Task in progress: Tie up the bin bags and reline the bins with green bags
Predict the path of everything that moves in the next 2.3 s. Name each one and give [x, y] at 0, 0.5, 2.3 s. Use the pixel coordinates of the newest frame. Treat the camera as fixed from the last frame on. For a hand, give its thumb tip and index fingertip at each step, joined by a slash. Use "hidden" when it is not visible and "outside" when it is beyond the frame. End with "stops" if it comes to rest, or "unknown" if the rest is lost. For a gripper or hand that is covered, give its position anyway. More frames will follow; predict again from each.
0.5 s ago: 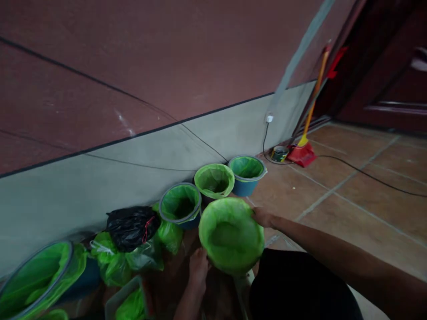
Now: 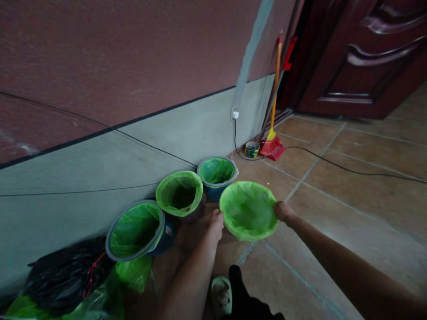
right hand: [272, 208]/[272, 212] [267, 214]/[265, 220] outside/[95, 312]

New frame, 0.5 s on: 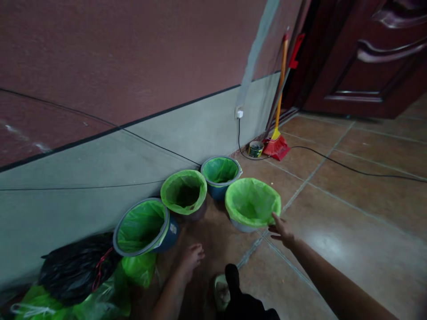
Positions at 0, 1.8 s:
left hand: [202, 246]/[202, 246] outside
right hand: [271, 213]/[269, 219] [97, 311]/[105, 303]

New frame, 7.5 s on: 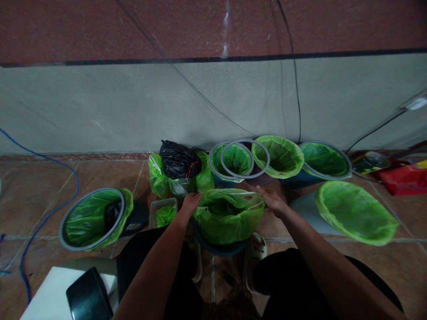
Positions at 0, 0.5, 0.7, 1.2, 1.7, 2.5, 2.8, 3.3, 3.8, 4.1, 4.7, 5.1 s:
green drawstring trash bag: [227, 216] [226, 216] [227, 219] [225, 223] [227, 221] [228, 222] [228, 222] [227, 222] [229, 218] [235, 220] [233, 215] [238, 220]

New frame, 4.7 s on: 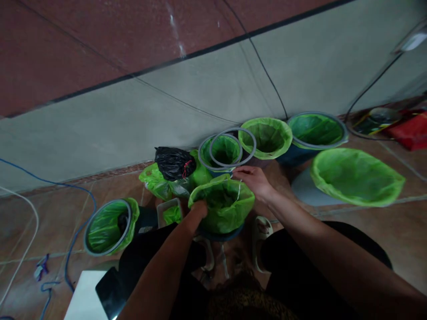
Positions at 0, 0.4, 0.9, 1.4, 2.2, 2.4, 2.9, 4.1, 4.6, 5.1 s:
green drawstring trash bag: [223, 204] [224, 207] [216, 215] [215, 222] [216, 214] [217, 213] [209, 216] [207, 217] [214, 218] [213, 218]
left hand: [207, 210]/[208, 211] [204, 206]/[204, 207] [195, 207]/[199, 208] [206, 195]/[208, 189] [200, 191]/[201, 199] [196, 190]/[196, 198] [202, 186]/[205, 193] [206, 195]/[209, 195] [209, 200]/[216, 196] [209, 195]/[211, 197]
right hand: [232, 173]/[232, 174] [227, 174]/[224, 175] [216, 192]/[212, 188] unknown

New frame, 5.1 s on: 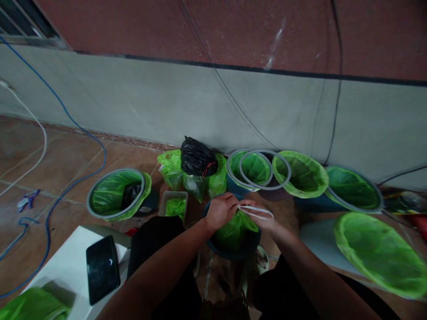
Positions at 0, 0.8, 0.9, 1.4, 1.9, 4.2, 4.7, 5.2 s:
green drawstring trash bag: [234, 231] [234, 227] [234, 227] [232, 230] [232, 230] [226, 222] [158, 138] [176, 158]
left hand: [237, 206]/[237, 208] [237, 196]/[235, 201] [240, 202]/[237, 208] [239, 200]/[238, 208] [237, 209]/[240, 209] [228, 190]/[237, 188] [159, 127]/[161, 124] [178, 170]/[176, 163]
right hand: [238, 209]/[237, 210] [246, 202]/[246, 210] [244, 203]/[244, 211] [239, 207]/[238, 205] [243, 208]/[241, 209] [233, 208]/[232, 195] [167, 135]/[166, 132] [186, 171]/[184, 169]

